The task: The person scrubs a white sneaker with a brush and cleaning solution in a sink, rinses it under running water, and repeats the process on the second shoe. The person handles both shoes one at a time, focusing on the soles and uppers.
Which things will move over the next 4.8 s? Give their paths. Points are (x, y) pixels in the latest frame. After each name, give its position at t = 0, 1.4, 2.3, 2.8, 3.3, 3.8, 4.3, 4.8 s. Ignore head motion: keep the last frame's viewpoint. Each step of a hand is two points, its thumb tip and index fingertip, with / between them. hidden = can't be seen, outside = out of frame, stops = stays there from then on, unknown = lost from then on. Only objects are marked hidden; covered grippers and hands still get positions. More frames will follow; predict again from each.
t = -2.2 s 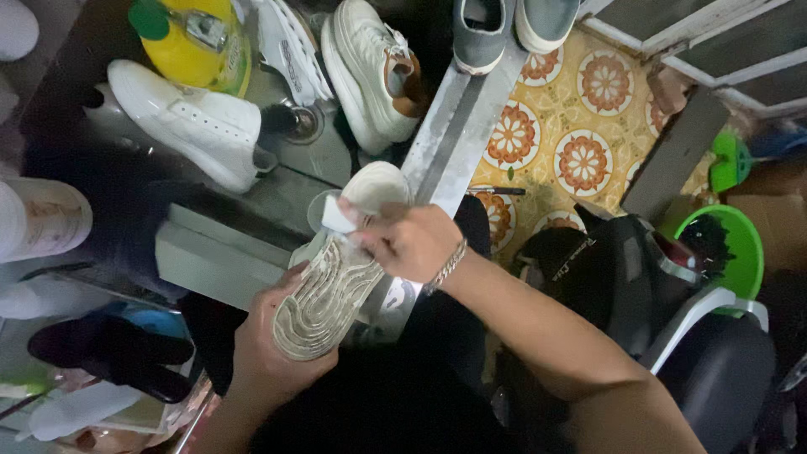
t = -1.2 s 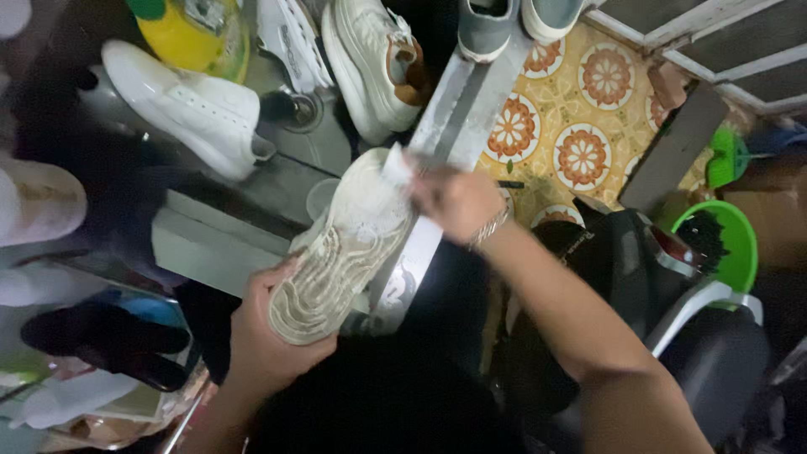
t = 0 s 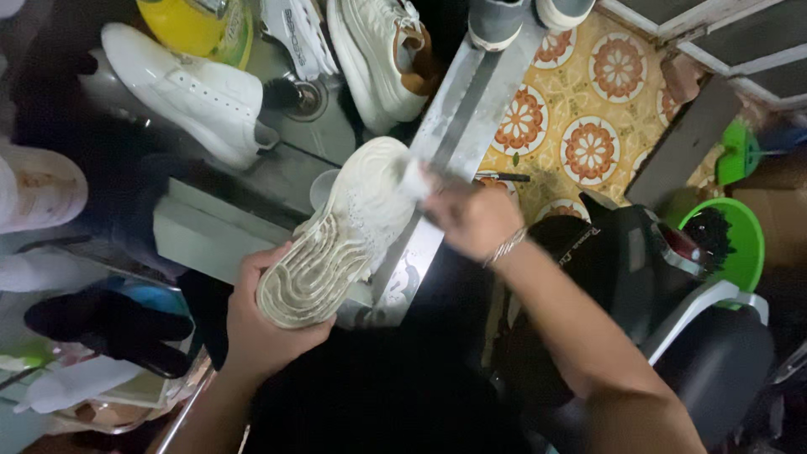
white sneaker with ridged sole and brown lining: (343, 233) (342, 237) (340, 242) (336, 241) (338, 239) (330, 243) stops
small white scrub brush: (421, 183) (388, 240) (376, 199) (417, 155) (374, 162) (341, 197) (363, 145) (341, 199)
right hand: (415, 222)/(421, 218) (412, 251)/(399, 243) (399, 206)/(395, 177) (415, 188)/(414, 158) (378, 192)/(388, 183) (373, 197)/(378, 182) (379, 187)/(381, 179) (346, 219)/(348, 211)

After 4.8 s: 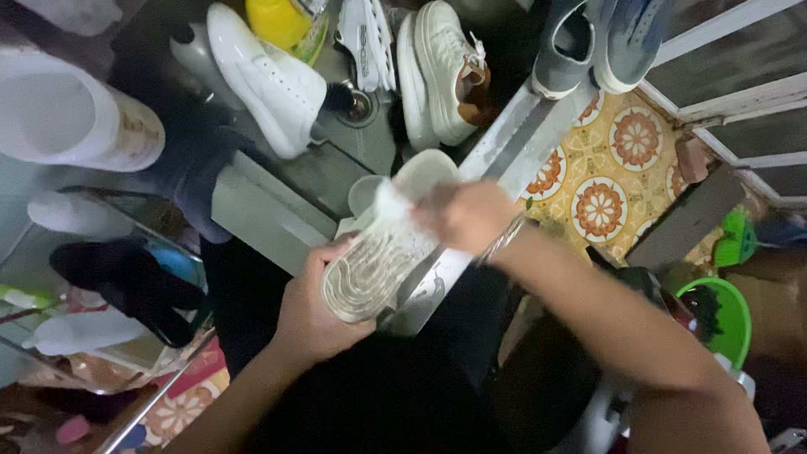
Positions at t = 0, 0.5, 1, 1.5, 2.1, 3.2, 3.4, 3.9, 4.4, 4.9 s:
white sneaker with ridged sole and brown lining: (383, 242) (394, 220) (387, 230) (380, 220) (380, 241) (401, 202) (417, 187) (403, 198) (401, 187) (398, 191)
small white scrub brush: (398, 203) (372, 246) (407, 195) (363, 232) outside (424, 204) (384, 252) (418, 178) (389, 211) (357, 249)
left hand: (379, 315)/(346, 246) (383, 306)/(354, 231) (387, 307)/(354, 233) (378, 305)/(346, 242) (380, 297)/(344, 222) (395, 272)/(369, 198) (401, 267)/(378, 194) (400, 265)/(374, 192) stops
right hand: (400, 222)/(400, 216) (401, 258)/(415, 249) (412, 229)/(422, 217) (381, 251)/(384, 240) (61, 81)/(74, 74) (428, 225)/(432, 196) (404, 256)/(407, 233) (414, 211)/(406, 192) (396, 233)/(393, 221) (387, 254)/(369, 234)

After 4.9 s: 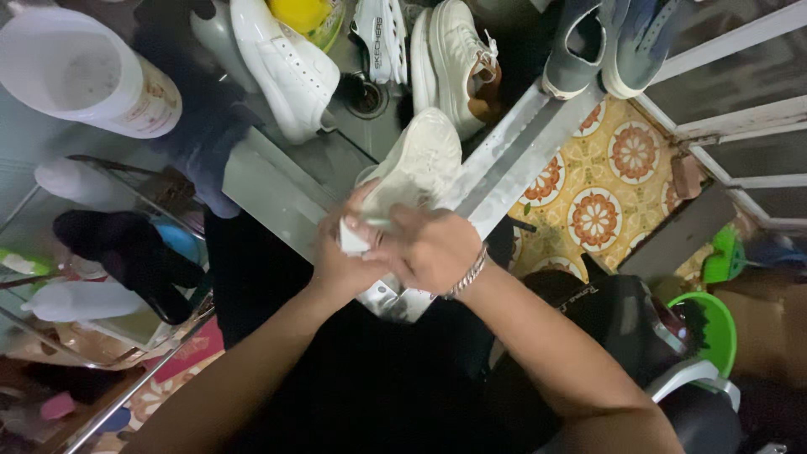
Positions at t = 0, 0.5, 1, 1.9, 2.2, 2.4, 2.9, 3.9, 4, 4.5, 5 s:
white sneaker with ridged sole and brown lining: (406, 180) (396, 189) (402, 193) (403, 194) (403, 194) (403, 196) (401, 200) (405, 214) stops
small white scrub brush: (361, 236) (422, 200) (426, 215) (427, 221) (428, 217) (410, 249) (395, 251) (417, 235) (452, 201) (416, 231) (405, 238)
left hand: (407, 251)/(382, 182) (402, 246)/(381, 178) (402, 262)/(389, 213) (409, 263)/(396, 217) (409, 265)/(397, 217) (412, 262)/(396, 216) (403, 268)/(391, 226) (390, 289)/(381, 254) stops
right hand: (391, 243)/(374, 222) (417, 231)/(427, 226) (422, 245)/(418, 242) (420, 255)/(413, 228) (424, 251)/(412, 239) (425, 266)/(409, 264) (418, 268)/(407, 258) (422, 250)/(419, 228) (441, 231)/(446, 202) (427, 254)/(420, 245) (427, 254)/(417, 225)

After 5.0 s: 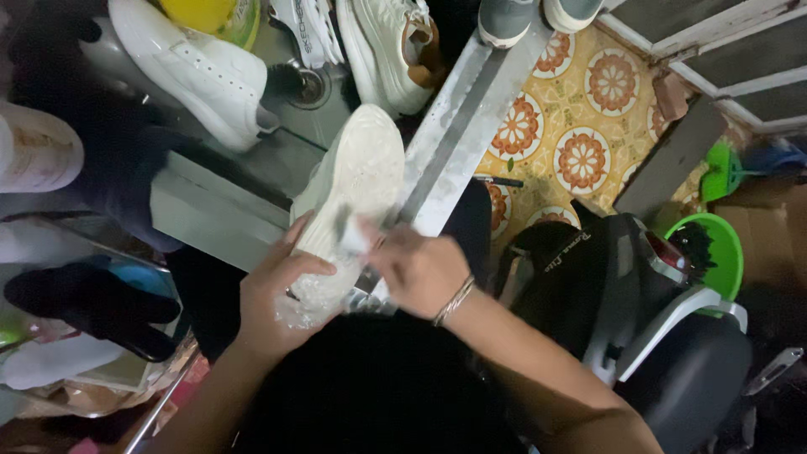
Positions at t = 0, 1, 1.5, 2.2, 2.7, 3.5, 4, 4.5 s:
white sneaker with ridged sole and brown lining: (343, 212) (340, 221) (337, 216) (324, 216) (316, 208) (316, 210) (310, 209) (282, 237)
small white scrub brush: (359, 237) (354, 214) (323, 227) (327, 231) (280, 283) (330, 251) (296, 263) (376, 184)
left hand: (345, 300)/(329, 268) (341, 305)/(326, 273) (337, 304)/(322, 274) (340, 295)/(290, 219) (340, 291)/(290, 215) (336, 291)/(283, 211) (331, 293)/(280, 212) (239, 301)/(272, 187)
right hand: (386, 248)/(370, 220) (366, 233)/(357, 225) (353, 233)/(326, 199) (341, 258)/(323, 241) (317, 273)/(267, 255) (335, 270)/(302, 245) (334, 278)/(308, 261) (378, 213)/(374, 180)

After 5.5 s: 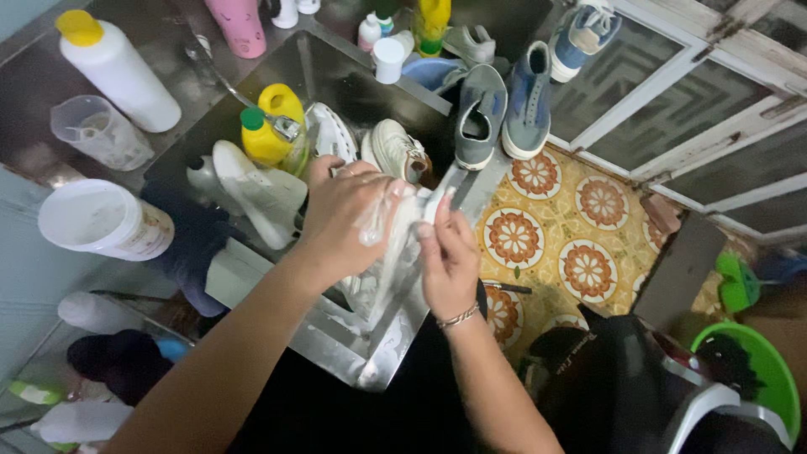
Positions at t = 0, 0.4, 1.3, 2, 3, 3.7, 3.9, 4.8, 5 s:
white sneaker with ridged sole and brown lining: (385, 259) (368, 263) (363, 262) (365, 264) (366, 263) (313, 296) (300, 322) (333, 292) (354, 290)
small white scrub brush: (435, 206) (397, 229) (383, 241) (375, 270) (390, 257) (435, 285) (412, 297) (393, 262) (365, 320)
left hand: (395, 196)/(405, 195) (385, 181)/(382, 198) (381, 187)/(380, 196) (379, 189)/(375, 203) (371, 183)/(371, 200) (291, 269)/(281, 241) (273, 300)/(278, 279) (319, 361)/(298, 282) (333, 364)/(338, 292)
right hand: (419, 237)/(423, 219) (397, 242)/(399, 229) (387, 256)/(391, 244) (384, 276)/(386, 260) (389, 286)/(393, 266) (431, 305)/(433, 294) (416, 308)/(418, 286) (401, 286)/(400, 262) (387, 323)/(376, 304)

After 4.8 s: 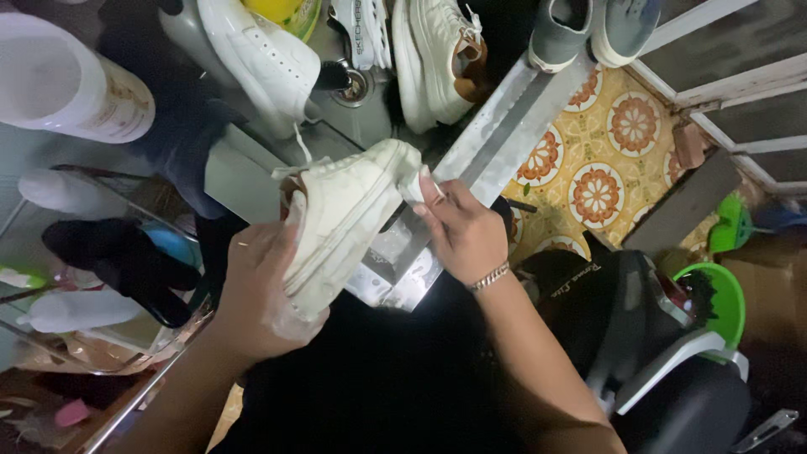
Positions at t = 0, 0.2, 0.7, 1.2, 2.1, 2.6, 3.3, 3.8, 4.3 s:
white sneaker with ridged sole and brown lining: (343, 221) (370, 221) (370, 235) (374, 229) (379, 206) (374, 200) (384, 213) (343, 262) (334, 265)
small white scrub brush: (414, 187) (377, 254) (428, 196) (405, 233) (397, 249) (381, 267) (379, 268) (421, 209) (406, 227)
left hand: (322, 297)/(301, 207) (339, 302)/(351, 224) (353, 310)/(363, 240) (354, 313)/(358, 222) (378, 269)/(373, 203) (388, 274)/(363, 196) (371, 288)/(371, 214) (312, 357)/(336, 272) (301, 352)/(322, 262)
right hand: (419, 216)/(422, 188) (402, 260)/(392, 237) (421, 227)/(425, 204) (423, 248)/(402, 243) (413, 268)/(398, 260) (405, 275)/(393, 264) (404, 272)/(388, 255) (430, 241)/(413, 225) (427, 247)/(407, 240)

